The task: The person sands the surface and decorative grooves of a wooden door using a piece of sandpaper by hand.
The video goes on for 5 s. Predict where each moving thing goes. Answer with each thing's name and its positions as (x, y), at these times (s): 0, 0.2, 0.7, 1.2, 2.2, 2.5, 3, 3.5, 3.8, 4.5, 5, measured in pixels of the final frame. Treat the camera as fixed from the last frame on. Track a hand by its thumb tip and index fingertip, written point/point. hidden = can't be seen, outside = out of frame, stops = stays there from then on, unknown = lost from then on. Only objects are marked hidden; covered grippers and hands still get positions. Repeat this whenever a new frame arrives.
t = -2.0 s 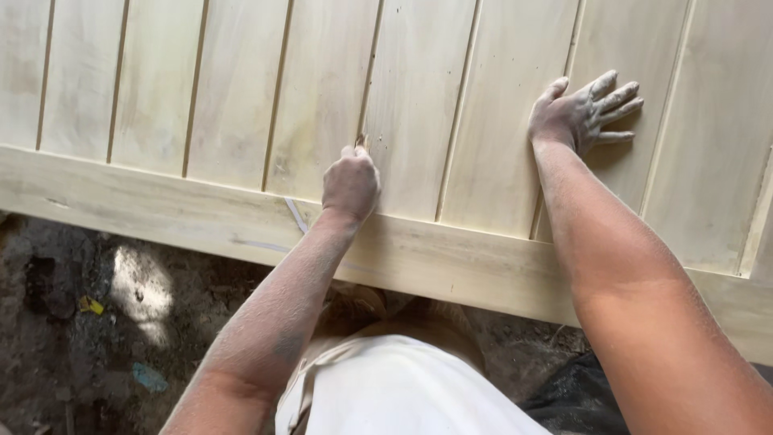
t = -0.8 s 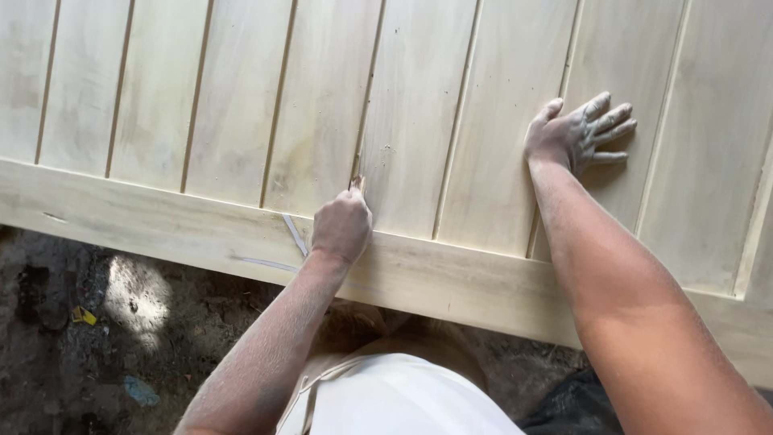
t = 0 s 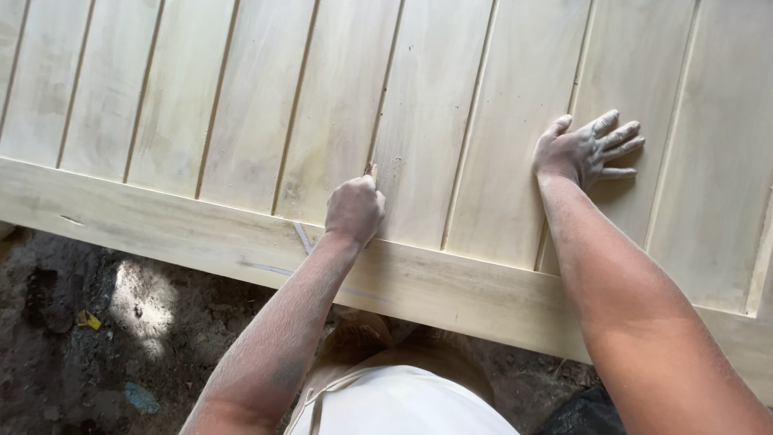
folded reddish-brown sandpaper: (371, 172) (370, 189) (386, 80) (406, 13) (378, 139) (369, 178) (370, 174) (371, 169) (404, 33) (372, 159) outside
left hand: (371, 194)/(368, 198) (372, 205)/(366, 205) (390, 74)/(389, 69) (407, 23)/(400, 22) unknown
right hand: (566, 122)/(623, 114) (567, 122)/(624, 115) (570, 134)/(627, 127) (572, 139)/(630, 132) (573, 141)/(630, 135) (570, 134)/(627, 128) (568, 143)/(626, 137) (568, 132)/(622, 127) (570, 139)/(628, 135) (566, 126)/(623, 121) (567, 145)/(622, 141)

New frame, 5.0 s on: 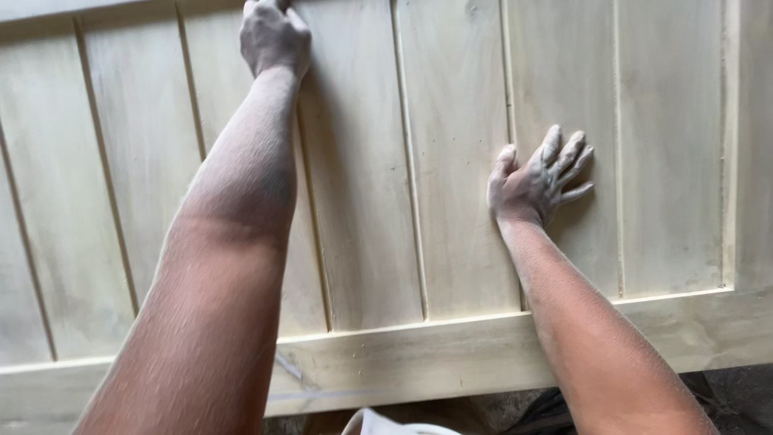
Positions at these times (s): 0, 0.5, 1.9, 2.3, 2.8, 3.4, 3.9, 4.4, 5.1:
folded reddish-brown sandpaper: (284, 5) (314, 238) (278, 0) (320, 233) outside (319, 194) outside (318, 245) (290, 20)
left hand: (287, 1)/(291, 1) (319, 240)/(307, 215) (291, 12)/outside (323, 243)/(314, 215) outside (325, 199)/(314, 176) (296, 13)/outside (323, 255)/(317, 241) (295, 36)/(297, 36)
right hand: (509, 153)/(562, 131) (503, 143)/(555, 120) (512, 148)/(566, 126) (503, 138)/(556, 116) (509, 145)/(566, 123) (544, 122)/(592, 94) (585, 115)/(646, 85) (572, 105)/(630, 77) (580, 115)/(640, 87)

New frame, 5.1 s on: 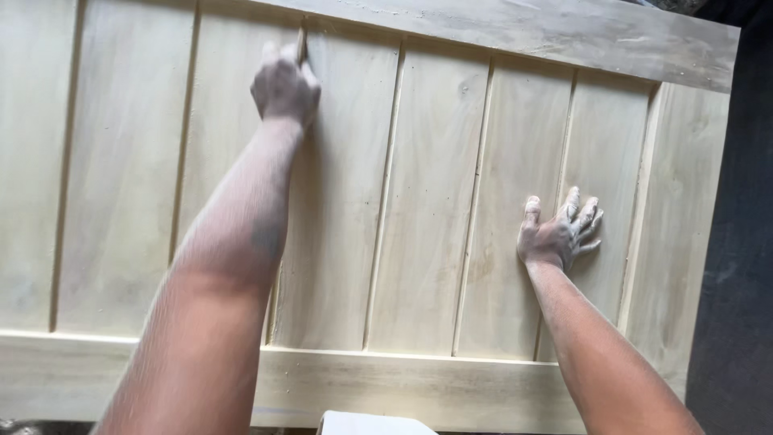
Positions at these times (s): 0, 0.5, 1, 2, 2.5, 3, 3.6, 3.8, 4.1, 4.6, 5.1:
folded reddish-brown sandpaper: (301, 46) (276, 199) (294, 83) (386, 122) (384, 154) (390, 112) (415, 232) (411, 209) (422, 207) (385, 297) outside
left hand: (302, 61)/(303, 61) (276, 209)/(278, 199) (298, 88)/(288, 79) (389, 127)/(384, 126) (387, 166)/(382, 159) (393, 120)/(388, 117) (397, 234)/(412, 216) (389, 241)/(396, 210) (400, 223)/(399, 203) (374, 337)/(358, 307) outside/(350, 434)
right hand: (531, 200)/(580, 190) (526, 198)/(574, 186) (529, 200)/(577, 190) (522, 195)/(570, 185) (522, 195)/(571, 182) (523, 199)/(570, 189) (523, 195)/(571, 182) (523, 190)/(572, 179) (519, 195)/(567, 184) (520, 183)/(568, 169) outside/(376, 412)

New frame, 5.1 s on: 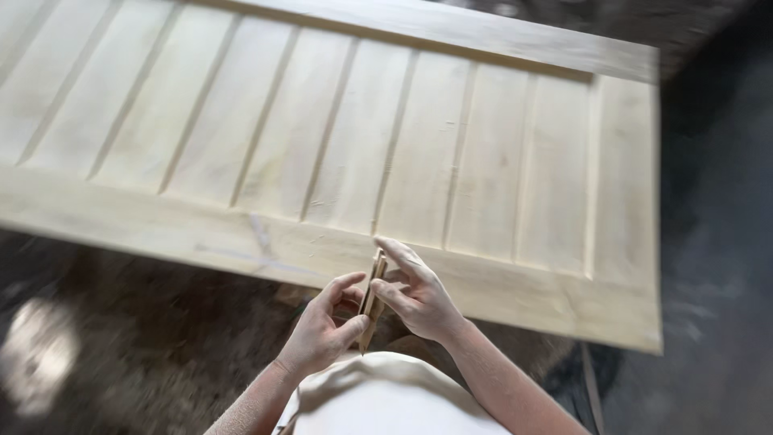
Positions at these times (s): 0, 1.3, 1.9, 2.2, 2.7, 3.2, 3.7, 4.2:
folded reddish-brown sandpaper: (373, 296) (405, 191) (410, 183) (412, 179) (422, 104) (409, 151) (423, 81) (402, 209)
left hand: (361, 322)/(361, 277) (272, 156)/(264, 130) (252, 166)/(248, 140) (259, 163)/(254, 137) (261, 165)/(255, 139) (262, 163)/(257, 136) (260, 166)/(254, 139) (264, 162)/(259, 135)
right hand: (379, 287)/(382, 243) (406, 200)/(412, 197) (420, 69)/(431, 73) (407, 186)/(414, 186) (419, 106)/(427, 107) (408, 162)/(409, 134) (418, 85)/(428, 84) (396, 209)/(407, 196)

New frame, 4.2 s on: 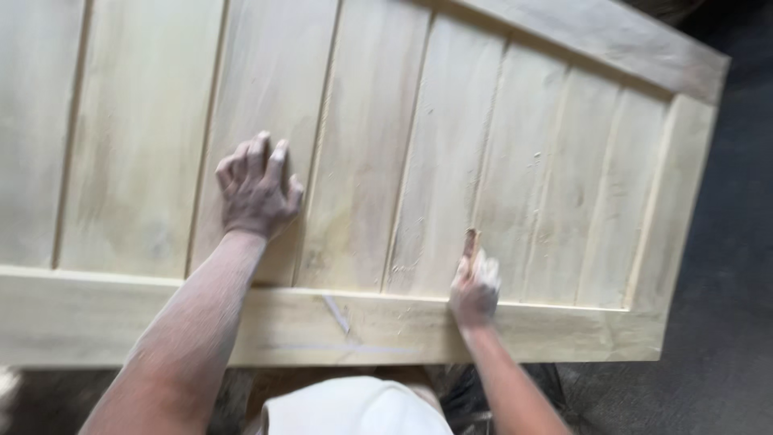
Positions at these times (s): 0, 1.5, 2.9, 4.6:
folded reddish-brown sandpaper: (471, 247) (509, 50) (463, 224) hidden
left hand: (293, 181)/(281, 142) (291, 183)/(276, 145) (282, 170)/(268, 131) unknown
right hand: (465, 247)/(476, 230) (478, 59)/(485, 57) (457, 235)/(464, 228) (586, 176)/(608, 159)

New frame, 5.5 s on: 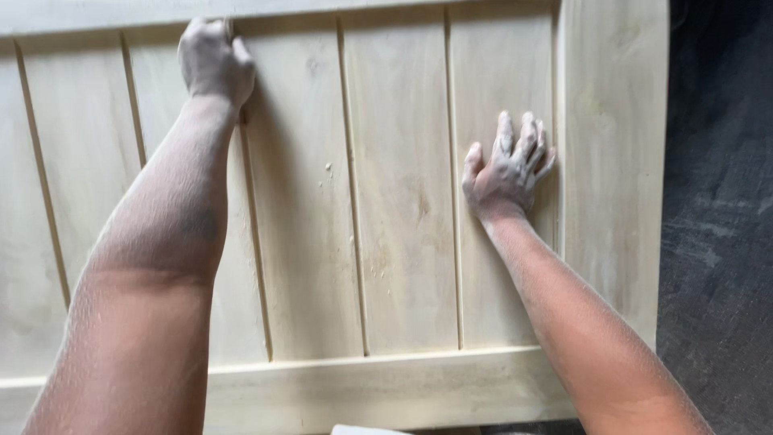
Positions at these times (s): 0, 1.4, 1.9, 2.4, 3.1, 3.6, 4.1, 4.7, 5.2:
folded reddish-brown sandpaper: (230, 29) (239, 57) (246, 163) (242, 128) (235, 77) (266, 258) (262, 274) (258, 293) (349, 192)
left hand: (235, 32)/(240, 42) (243, 42)/(245, 40) (247, 155)/(253, 152) (246, 119)/(251, 115) (243, 85)/(251, 89) (268, 260)/(265, 246) (262, 94)/(266, 94) (267, 295)/(262, 276) (351, 193)/(349, 187)
right hand: (477, 148)/(508, 113) (479, 144)/(510, 107) (478, 146)/(509, 112) (486, 145)/(517, 111) (487, 149)/(517, 115) (484, 141)/(514, 106) (501, 144)/(530, 111) (479, 131)/(514, 95) (466, 132)/(499, 95)

